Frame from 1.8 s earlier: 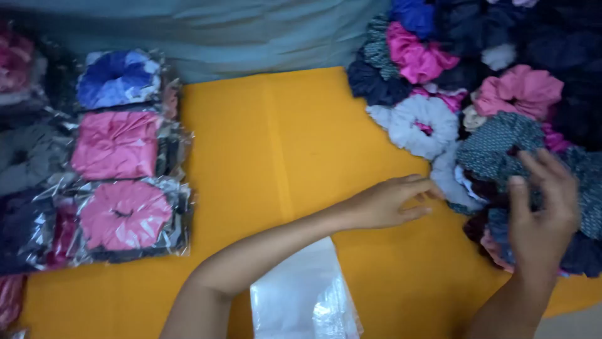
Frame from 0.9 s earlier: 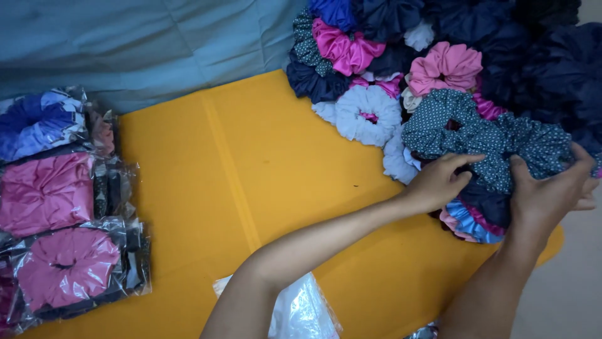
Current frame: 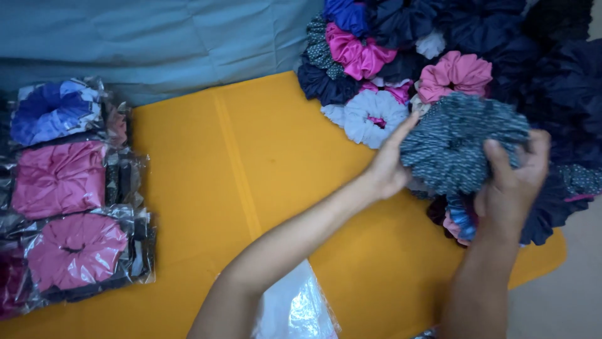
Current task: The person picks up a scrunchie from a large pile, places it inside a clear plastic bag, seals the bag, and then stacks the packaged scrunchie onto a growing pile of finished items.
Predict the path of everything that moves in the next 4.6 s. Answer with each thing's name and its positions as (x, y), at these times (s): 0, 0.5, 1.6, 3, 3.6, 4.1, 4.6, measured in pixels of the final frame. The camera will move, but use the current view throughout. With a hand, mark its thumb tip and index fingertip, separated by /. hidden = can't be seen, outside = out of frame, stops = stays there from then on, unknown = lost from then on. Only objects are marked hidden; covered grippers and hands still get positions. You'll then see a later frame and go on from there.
dark teal polka-dot scrunchie: (463, 143) (312, 144) (224, 180) (219, 169) stops
left hand: (414, 115)/(434, 122) (301, 138)/(287, 121) (218, 186)/(207, 169) (227, 195)/(225, 192) (227, 195)/(223, 189) (227, 198)/(226, 191) (226, 191)/(229, 186)
right hand: (488, 148)/(515, 132) (321, 126)/(335, 112) (220, 224)/(217, 199) (233, 198)/(234, 189) (239, 193)/(236, 191) (240, 198)/(237, 185) (233, 200)/(232, 186)

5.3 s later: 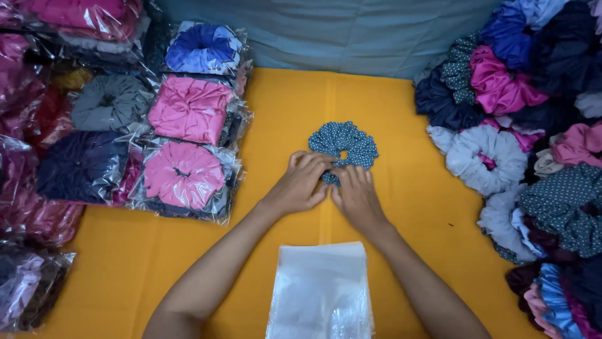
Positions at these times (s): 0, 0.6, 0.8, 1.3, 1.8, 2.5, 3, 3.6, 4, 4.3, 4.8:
left hand: (329, 185)/(331, 171) (329, 180)/(327, 175) (324, 177)/(324, 172) (326, 184)/(327, 173) (332, 194)/(329, 178) (322, 183)/(323, 177) (329, 184)/(324, 176) (332, 186)/(325, 176) (329, 184)/(329, 176) (316, 179)/(320, 175) (310, 181)/(323, 173)
right hand: (333, 187)/(332, 175) (335, 184)/(333, 175) (349, 180)/(348, 176) (341, 187)/(340, 177) (335, 196)/(332, 181) (341, 186)/(340, 180) (339, 185)/(334, 175) (341, 183)/(333, 172) (342, 187)/(341, 174) (349, 179)/(349, 175) (338, 185)/(334, 179)

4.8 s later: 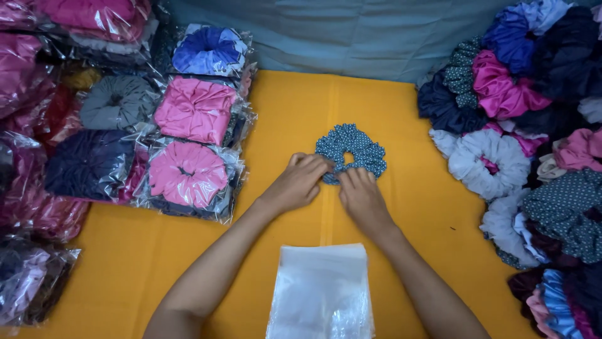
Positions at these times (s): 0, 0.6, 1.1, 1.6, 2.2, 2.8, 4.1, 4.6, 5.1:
left hand: (314, 183)/(327, 175) (327, 182)/(330, 176) (327, 187)/(331, 176) (320, 179)/(322, 178) (321, 182)/(328, 179) (319, 179)/(324, 175) (324, 180)/(322, 174) stops
right hand: (343, 187)/(339, 182) (339, 189)/(338, 177) (335, 200)/(337, 184) (357, 186)/(353, 187) (368, 183)/(365, 187) (358, 186)/(358, 183) (359, 180)/(358, 180) (350, 189)/(348, 184) (344, 192)/(338, 183)

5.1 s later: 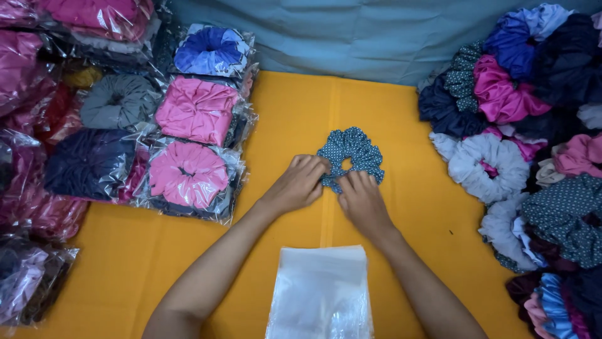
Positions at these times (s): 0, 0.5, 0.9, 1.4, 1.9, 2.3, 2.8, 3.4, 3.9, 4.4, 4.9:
dark teal polka-dot scrunchie: (349, 161) (351, 160) (351, 161) (351, 159) (350, 159) (347, 165) (348, 163) (349, 165) (345, 166) (356, 167) (375, 187)
clear plastic bag: (321, 294) (321, 294) (321, 294) (321, 294) (321, 294) (321, 294) (321, 294) (321, 294) (319, 293) (322, 280) (324, 240)
left hand: (324, 182)/(324, 175) (320, 182)/(324, 177) (332, 189)/(331, 183) (324, 180)/(323, 177) (324, 180)/(326, 170) (331, 188)/(328, 181) (325, 184)/(325, 179) (326, 181)/(330, 176) (318, 258)/(319, 245) (322, 232)/(324, 237) (318, 194)/(321, 197)
right hand: (344, 192)/(339, 183) (335, 196)/(333, 179) (361, 185)/(356, 184) (367, 184)/(367, 181) (351, 189)/(349, 185) (334, 200)/(339, 184) (357, 187)/(353, 186) (354, 187)/(349, 185) (347, 182)/(343, 170) (366, 188)/(351, 172) (381, 183)/(366, 174)

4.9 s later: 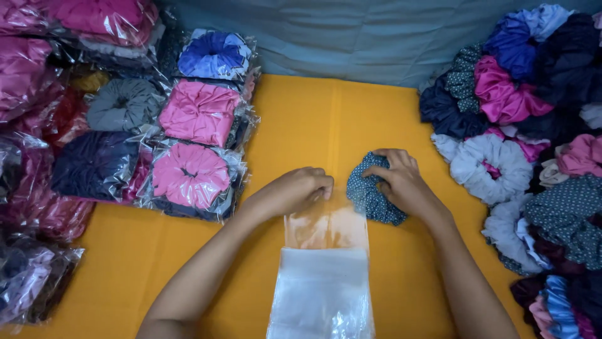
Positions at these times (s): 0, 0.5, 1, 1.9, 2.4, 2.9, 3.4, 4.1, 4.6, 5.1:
dark teal polka-dot scrunchie: (377, 188) (383, 187) (411, 194) (363, 211) (361, 210) (364, 207) (348, 209) (354, 195) (349, 187) (347, 174)
clear plastic bag: (325, 240) (332, 180) (340, 171) (339, 168) (336, 165) (337, 161) (335, 152) (334, 154) (338, 144) (344, 146)
left hand: (320, 195)/(322, 198) (324, 149)/(333, 145) (332, 181)/(334, 178) (334, 188)/(334, 186) (331, 179)/(337, 185) (327, 185)/(346, 178) (326, 181)/(349, 170) (325, 185)/(351, 171) (316, 171)/(316, 162) (320, 174)/(318, 167)
right hand: (384, 185)/(368, 175) (387, 181)/(373, 172) (419, 191)/(409, 181) (366, 207)/(353, 201) (365, 206)/(352, 202) (368, 201)/(359, 197) (349, 203)/(339, 199) (357, 184)/(353, 176) (356, 176)/(357, 155) (355, 163)/(366, 154)

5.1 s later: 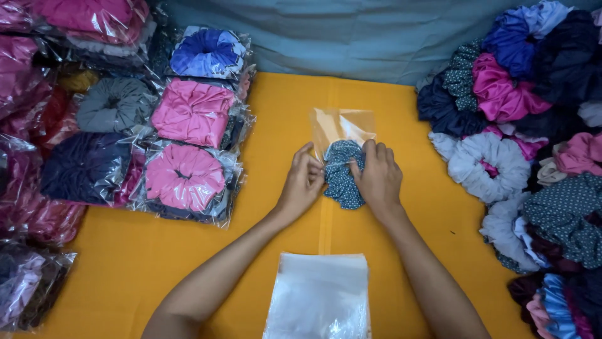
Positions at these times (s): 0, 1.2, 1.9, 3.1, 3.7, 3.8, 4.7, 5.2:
dark teal polka-dot scrunchie: (346, 174) (340, 173) (340, 174) (341, 157) (351, 165) (350, 163) (348, 154) (348, 150)
clear plastic bag: (343, 146) (337, 148) (338, 149) (338, 153) (349, 160) stops
left hand: (319, 175)/(317, 167) (318, 169)/(312, 158) (318, 166)/(310, 162) (314, 173)/(322, 153) (322, 188)/(329, 173) (328, 200)/(332, 196) (331, 227)/(328, 204) (322, 225)/(328, 205)
right hand: (354, 162)/(365, 154) (369, 177)/(365, 164) (368, 173)/(370, 170) (335, 177)/(328, 147) (339, 184)/(333, 157) (339, 185)/(331, 156) (330, 170)/(330, 141) (334, 161)/(331, 136)

